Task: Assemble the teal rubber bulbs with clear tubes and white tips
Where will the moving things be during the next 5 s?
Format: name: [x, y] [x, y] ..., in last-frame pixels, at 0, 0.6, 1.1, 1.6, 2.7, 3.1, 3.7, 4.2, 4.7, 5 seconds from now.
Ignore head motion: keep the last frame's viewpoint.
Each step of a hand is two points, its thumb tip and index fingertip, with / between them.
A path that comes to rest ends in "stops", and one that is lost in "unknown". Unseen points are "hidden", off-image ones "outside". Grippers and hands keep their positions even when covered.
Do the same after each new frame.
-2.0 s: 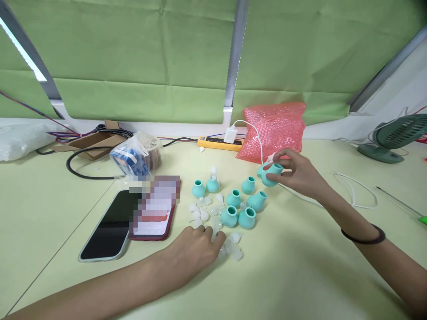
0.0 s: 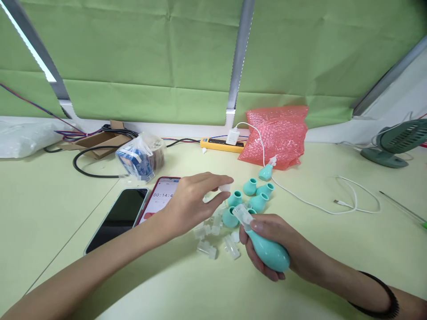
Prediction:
teal rubber bulb: [269, 250] [269, 251] outside [258, 290] [294, 287] [349, 312] [257, 281] [253, 275] [254, 277] [255, 279]
clear plastic tube: [243, 216] [245, 218] [243, 283] [246, 260] [272, 244] [313, 245] [242, 253] [241, 243] [239, 245] [239, 248]
left hand: [228, 193]/[235, 188] [222, 193]/[229, 189] [243, 295]/[251, 283] [245, 266]/[246, 258] [249, 250]/[262, 245] [323, 281]/[320, 269] [232, 261]/[235, 269] [229, 250]/[235, 248] [228, 249]/[233, 251] [224, 248]/[227, 254]
right hand: [247, 218]/[244, 242] [252, 224]/[243, 242] [253, 294]/[241, 302] [249, 261]/[239, 269] [292, 257]/[265, 260] [345, 283]/[306, 281] [248, 269]/[250, 277] [243, 255]/[251, 265] [241, 256]/[252, 264] [244, 255]/[246, 266]

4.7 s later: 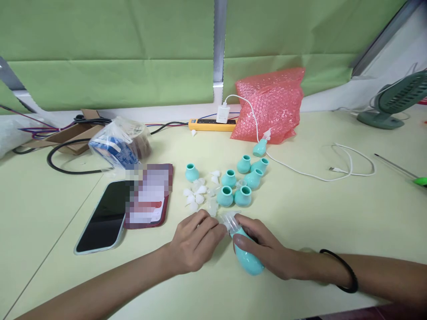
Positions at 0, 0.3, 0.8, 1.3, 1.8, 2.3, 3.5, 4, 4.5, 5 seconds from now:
teal rubber bulb: [248, 254] [250, 256] [252, 259] [247, 264] [246, 269] [249, 279] [244, 226] [240, 229] stops
teal rubber bulb: [260, 148] [260, 148] [260, 148] [260, 148] [260, 148] [260, 148] [260, 148] [260, 148] [264, 150] [296, 138]
clear plastic tube: [231, 224] [231, 227] [232, 231] [225, 242] [221, 262] [218, 264] hidden hidden hidden hidden
white cone tip: [268, 133] [268, 133] [268, 133] [268, 133] [268, 133] [268, 133] [268, 133] [268, 133] [267, 132] [319, 112]
clear plastic tube: [266, 138] [266, 138] [266, 138] [266, 138] [266, 138] [266, 138] [266, 138] [266, 138] [266, 140] [312, 120]
left hand: [220, 230]/[225, 232] [214, 230]/[218, 236] [210, 205]/[214, 204] [216, 230]/[226, 225] [232, 258]/[221, 268] [240, 265]/[217, 280] [224, 240]/[231, 227] [223, 240]/[231, 230] [220, 246]/[220, 242] [164, 231]/[172, 245]
right hand: [233, 236]/[246, 241] [236, 235]/[240, 244] [237, 246]/[245, 251] [231, 259]/[252, 259] [235, 280]/[245, 277] [239, 292]/[242, 284] [248, 239]/[245, 230] [270, 146]/[262, 139] [263, 152]/[261, 146] [283, 147]/[307, 147]

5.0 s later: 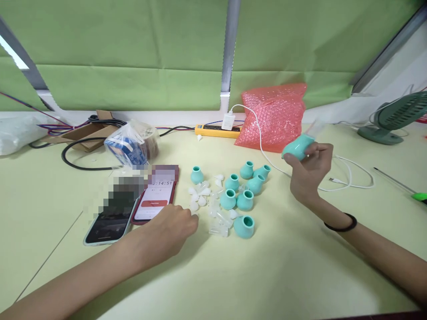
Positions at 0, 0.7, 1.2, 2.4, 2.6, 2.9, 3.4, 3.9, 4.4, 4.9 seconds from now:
teal rubber bulb: [298, 148] [260, 256] [251, 277] [253, 278] [253, 261] [247, 266] [244, 268] [243, 271] [243, 271] [247, 268]
white cone tip: [319, 125] [215, 232] [216, 257] [205, 194] hidden hidden hidden hidden hidden hidden
clear plastic tube: [312, 132] [232, 241] [228, 263] [225, 270] [228, 244] [233, 238] [231, 238] [229, 237] [234, 236] [233, 234]
left hand: [173, 226]/[180, 239] [208, 226]/[209, 232] [225, 233]/[210, 272] [202, 205]/[211, 197] [219, 260]/[217, 242] [231, 251]/[225, 260] [224, 246]/[226, 264] [219, 244]/[223, 257] [221, 244]/[226, 244] [221, 243]/[224, 246]
right hand: [285, 155]/[307, 156] [269, 273]/[264, 257] [248, 286]/[245, 271] [246, 286]/[244, 271] [244, 269]/[245, 249] [245, 259]/[243, 250] [243, 258]/[240, 253] [244, 260]/[234, 267] [243, 271]/[233, 276] [245, 279]/[239, 280]

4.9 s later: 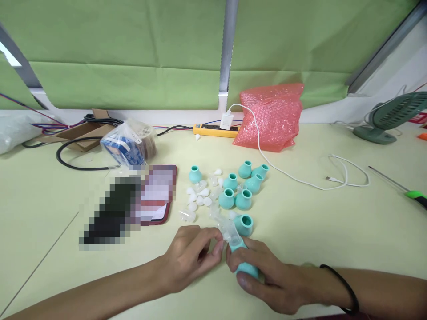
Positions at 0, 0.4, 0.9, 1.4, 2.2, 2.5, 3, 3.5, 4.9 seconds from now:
teal rubber bulb: [246, 267] [254, 276] [248, 275] [247, 304] [304, 270] [273, 194] [264, 196] [264, 193] [260, 171]
teal rubber bulb: [227, 198] [227, 198] [227, 198] [227, 198] [227, 198] [227, 198] [226, 200] [229, 174] [228, 159]
teal rubber bulb: [230, 181] [230, 181] [230, 181] [230, 181] [230, 181] [230, 181] [230, 181] [230, 181] [204, 163]
clear plastic tube: [231, 233] [242, 245] [233, 259] [226, 301] [231, 256] [220, 229] hidden hidden hidden
left hand: [220, 243]/[222, 245] [205, 213]/[205, 215] [202, 204]/[203, 206] [247, 309]/[221, 315] [232, 264]/[230, 252] [217, 235]/[218, 226] [223, 208]/[222, 192] [238, 176]/[229, 168] [207, 156]/[204, 152]
right hand: [243, 278]/[237, 279] [252, 292]/[246, 293] [245, 296]/[245, 301] outside [274, 265]/[274, 259] [267, 200]/[273, 187] [258, 204]/[265, 193] [261, 198]/[266, 192] [254, 152]/[261, 156]

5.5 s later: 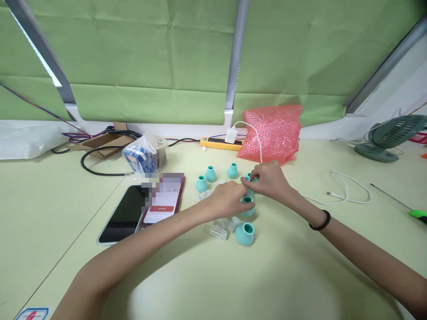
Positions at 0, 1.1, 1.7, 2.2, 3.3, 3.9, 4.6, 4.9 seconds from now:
teal rubber bulb: [245, 235] [245, 235] [253, 199] [250, 194] stops
teal rubber bulb: [247, 207] hidden [211, 173] stops
teal rubber bulb: [249, 189] [247, 180] stops
clear plastic tube: hidden hidden [236, 223] [236, 223] [235, 219] [238, 218] [232, 239] [234, 235]
left hand: [254, 203]/[243, 202] [226, 176]/[224, 175] [215, 242]/[229, 232] [208, 210]/[208, 202] [217, 233]/[227, 224] [216, 226]/[216, 230] [210, 209]/[213, 209] [213, 204]/[212, 209]
right hand: [245, 177]/[255, 184] [245, 215]/[240, 194] [253, 201]/[254, 193] [251, 200]/[253, 191] [239, 225]/[234, 216] [241, 228]/[233, 223] [241, 245]/[231, 239] [239, 241]/[231, 234]

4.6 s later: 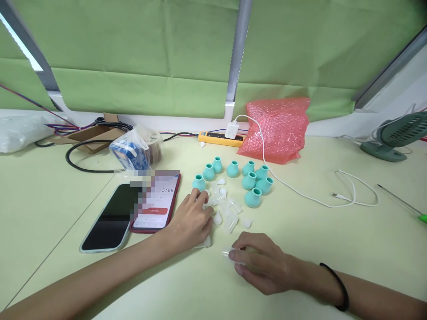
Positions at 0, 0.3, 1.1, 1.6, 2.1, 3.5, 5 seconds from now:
clear plastic tube: [232, 255] [234, 251] [240, 242] [236, 244] [234, 240] stops
left hand: [207, 216]/[210, 216] [210, 211]/[209, 215] [217, 242]/[218, 244] [231, 245]/[235, 244] [228, 245]/[234, 242] [228, 248]/[238, 236] [229, 248]/[237, 234]
right hand: [242, 264]/[231, 259] [240, 258]/[230, 251] [242, 248]/[237, 238] [234, 249]/[236, 243] [232, 246]/[234, 240] [237, 244]/[234, 236] [236, 252]/[232, 233]

